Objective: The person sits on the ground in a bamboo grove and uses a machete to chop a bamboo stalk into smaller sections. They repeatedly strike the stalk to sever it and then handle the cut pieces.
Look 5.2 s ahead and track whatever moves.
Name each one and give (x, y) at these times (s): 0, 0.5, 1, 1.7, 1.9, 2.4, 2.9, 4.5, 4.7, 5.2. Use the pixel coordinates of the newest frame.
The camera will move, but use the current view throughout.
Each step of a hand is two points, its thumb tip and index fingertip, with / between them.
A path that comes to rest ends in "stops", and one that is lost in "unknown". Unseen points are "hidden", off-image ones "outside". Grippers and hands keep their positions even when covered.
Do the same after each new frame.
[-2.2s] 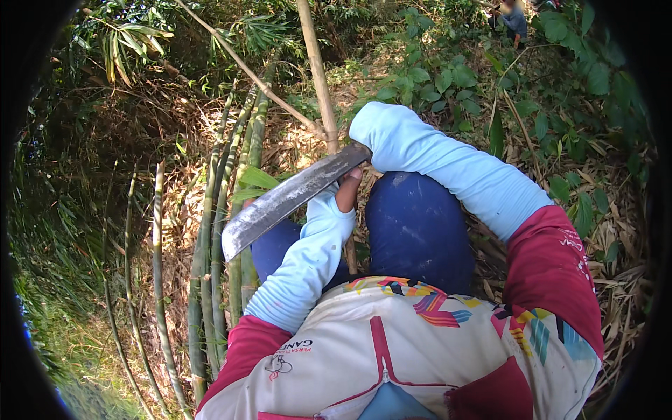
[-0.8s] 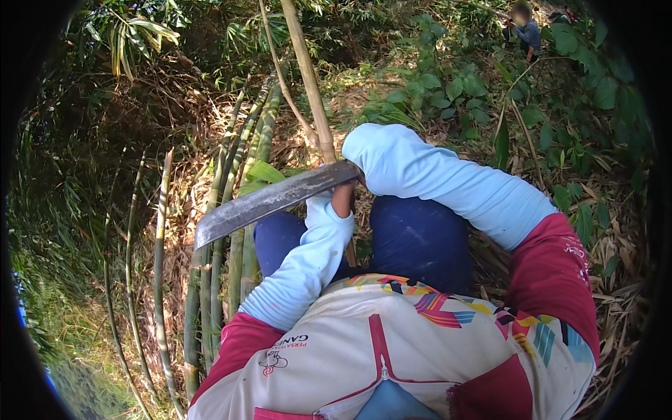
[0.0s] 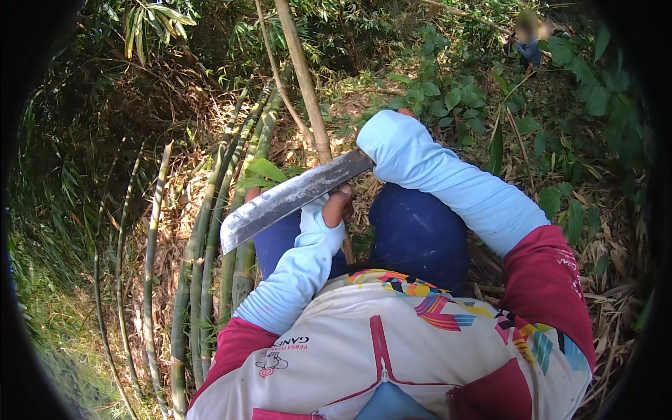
machete with wooden handle: (304, 190) (299, 197) (291, 193) (308, 176) (330, 176) (410, 250) (390, 269) (404, 274) stops
thin bamboo stalk with leafy branches: (307, 89) (301, 92) (306, 93) (311, 92) (290, 98) (264, 122) (249, 97) (464, 103) (473, 111) (476, 134)
left hand: (349, 187)/(341, 179) (353, 167)/(336, 168) (357, 175)/(339, 165) (347, 173)/(339, 174) (315, 148)/(320, 156) (251, 100)/(262, 108) (273, 121)/(278, 131) (374, 185)/(363, 191) (376, 185)/(363, 191) (382, 190)/(374, 192)
right hand: (382, 160)/(375, 152) (374, 164)/(371, 159) (368, 162)/(365, 155) (385, 160)/(385, 152) (407, 170)/(410, 153) (476, 265)/(471, 241) (473, 313)/(459, 291) (478, 66)/(505, 71) (485, 89)/(504, 92) (488, 119)/(508, 125)

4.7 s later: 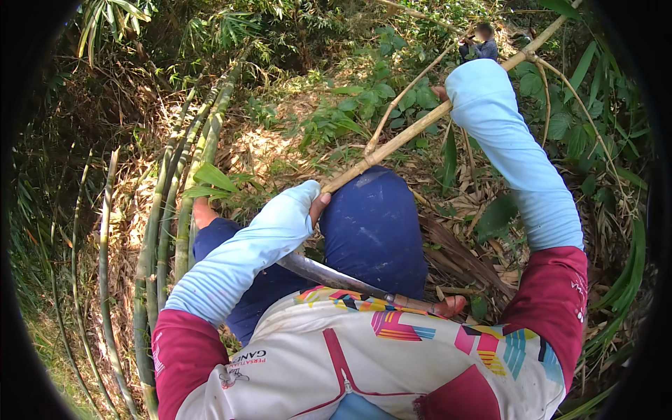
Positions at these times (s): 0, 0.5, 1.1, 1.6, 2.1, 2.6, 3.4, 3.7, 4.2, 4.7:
thin bamboo stalk with leafy branches: (430, 118) (430, 140) (426, 157) (426, 157) (463, 140) (476, 148) (463, 150) stops
short hollow bamboo section: hidden hidden hidden hidden (257, 175) (234, 202) (237, 197) (233, 197) (238, 196) (195, 185)
left hand: (325, 198)/(312, 204) (332, 202)/(323, 203) (322, 185)/(305, 192) (307, 180)/(285, 184) (243, 183)/(258, 210) (218, 206)/(249, 219) (215, 173)/(236, 176) (211, 170)/(231, 173) (215, 165)/(232, 168) (168, 150)/(186, 142)
right hand: (445, 95)/(465, 98) (444, 124)/(465, 130) (453, 152)/(467, 151) (452, 158)/(466, 159) (475, 135)/(477, 138) (472, 150)/(473, 150) (440, 264)/(439, 250) (426, 316)/(419, 299) (430, 319)/(421, 302) (431, 321)/(425, 299)

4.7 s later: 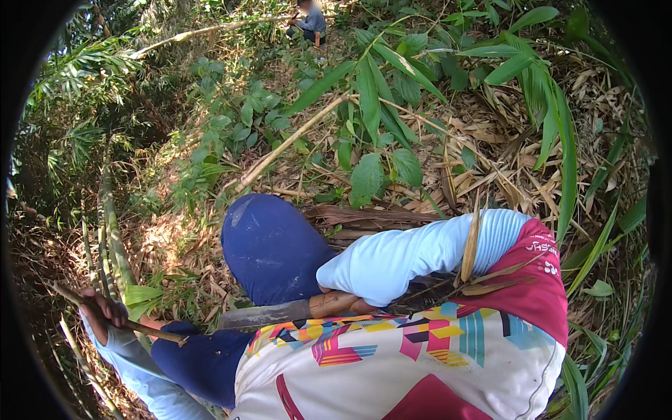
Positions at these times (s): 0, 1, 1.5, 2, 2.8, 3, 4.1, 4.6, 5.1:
machete with wooden handle: (289, 312) (104, 204) (148, 306) (151, 311) (166, 299) (152, 150) (147, 308) (156, 319) (154, 292)
short hollow bamboo section: (118, 320) (120, 256) (136, 260) (150, 262) (142, 268) (139, 270) (140, 261) (157, 269) (147, 274)
left hand: (82, 306)/(89, 290) (118, 256)/(123, 246) (137, 259)/(141, 257) (157, 266)/(149, 262) (155, 269)/(154, 270) (140, 272)/(150, 273) (138, 267)/(142, 258) (164, 271)/(158, 267) (121, 294)/(130, 281)
right hand: (361, 305)/(342, 290) (140, 233)/(144, 216) (161, 241)/(150, 233) (166, 246)/(152, 239) (176, 216)/(163, 210) (186, 160)/(188, 157) (173, 245)/(154, 239) (170, 240)/(155, 241) (172, 223)/(164, 219)

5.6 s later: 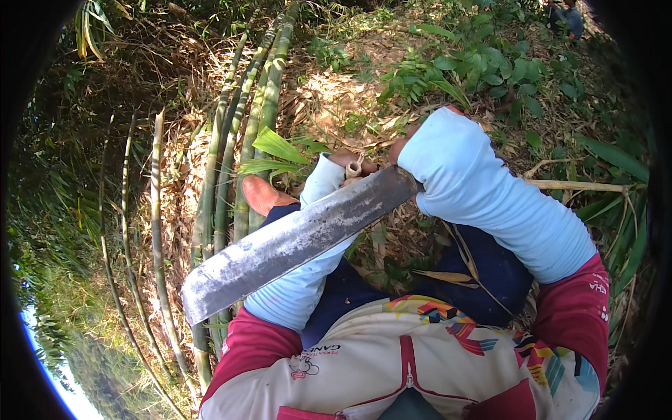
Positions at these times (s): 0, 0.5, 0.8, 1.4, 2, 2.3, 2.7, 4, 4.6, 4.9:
machete with wooden handle: (310, 233) (306, 244) (317, 179) (307, 196) (304, 241) (312, 249) (361, 96) (312, 254) (402, 66) (346, 80)
short hollow bamboo section: (353, 170) (361, 179) (364, 211) (365, 199) (367, 184) (372, 185) (396, 258) (371, 190) (397, 291) (360, 190)
left hand: (342, 175)/(357, 165) (346, 179)/(359, 173) (384, 227)/(382, 222) (362, 179)/(369, 168) (359, 190)/(370, 183) (361, 187)/(363, 178) (401, 246)/(391, 231) (374, 205)/(373, 183) (404, 259)/(402, 247) (370, 196)/(375, 186)
right hand: (422, 179)/(404, 165) (415, 183)/(400, 171) (433, 135)/(428, 118) (430, 179)/(422, 147) (416, 207)/(403, 184) (424, 200)/(408, 182) (440, 153)/(438, 129) (420, 204)/(405, 186) (450, 128)/(453, 114) (427, 142)/(443, 124)

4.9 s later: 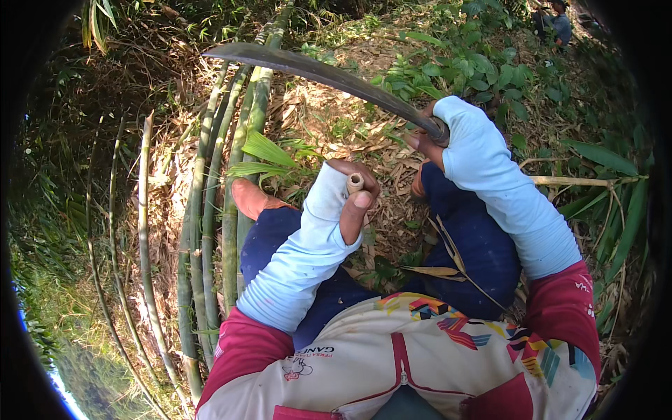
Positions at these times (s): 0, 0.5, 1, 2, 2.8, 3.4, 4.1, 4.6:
machete with wooden handle: (341, 81) (304, 222) (310, 256) (307, 226) (318, 260) (356, 69) (297, 246) (315, 271)
short hollow bamboo section: (355, 185) (360, 175) (362, 195) (357, 182) (362, 204) (352, 196) (357, 193) (365, 208)
left hand: (366, 190)/(369, 182) (337, 188)/(358, 171) (370, 203)/(363, 185) (359, 188)/(358, 174) (363, 209)/(363, 192) (361, 209)/(361, 191) (362, 213)/(370, 190) (368, 219)/(366, 195)
right hand: (418, 141)/(433, 124) (415, 205)/(403, 177) (415, 204)/(400, 186) (417, 208)/(405, 185) (425, 205)/(411, 192) (424, 153)/(440, 142) (404, 212)/(401, 193) (421, 212)/(404, 195)

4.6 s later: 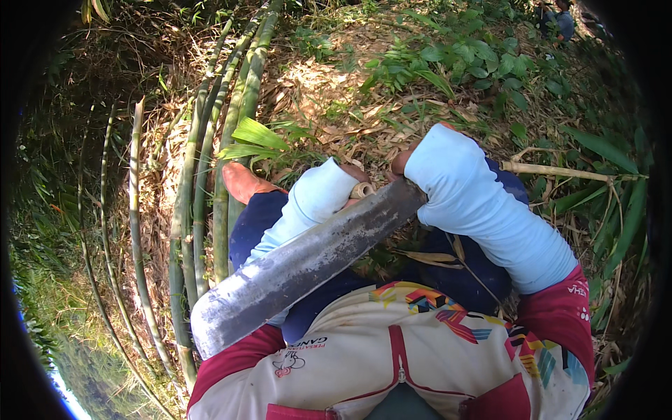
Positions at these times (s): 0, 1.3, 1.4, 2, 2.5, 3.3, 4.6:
machete with wooden handle: (310, 257) (290, 235) (290, 235) (311, 189) (312, 72) (287, 245) (295, 224)
short hollow bamboo section: (361, 191) (355, 177) (356, 177) (341, 216) (340, 171) (353, 184) (352, 172)
left hand: (364, 202)/(362, 178) (361, 189)/(358, 165) (361, 188)/(356, 164) (376, 250)/(374, 229) (345, 185)/(357, 171) (356, 192)/(355, 171) (359, 190)/(364, 165)
right hand: (421, 195)/(404, 177) (406, 208)/(394, 180) (407, 208)/(394, 181) (429, 150)/(425, 131) (407, 150)/(415, 129) (407, 207)/(395, 183) (413, 196)/(403, 173)

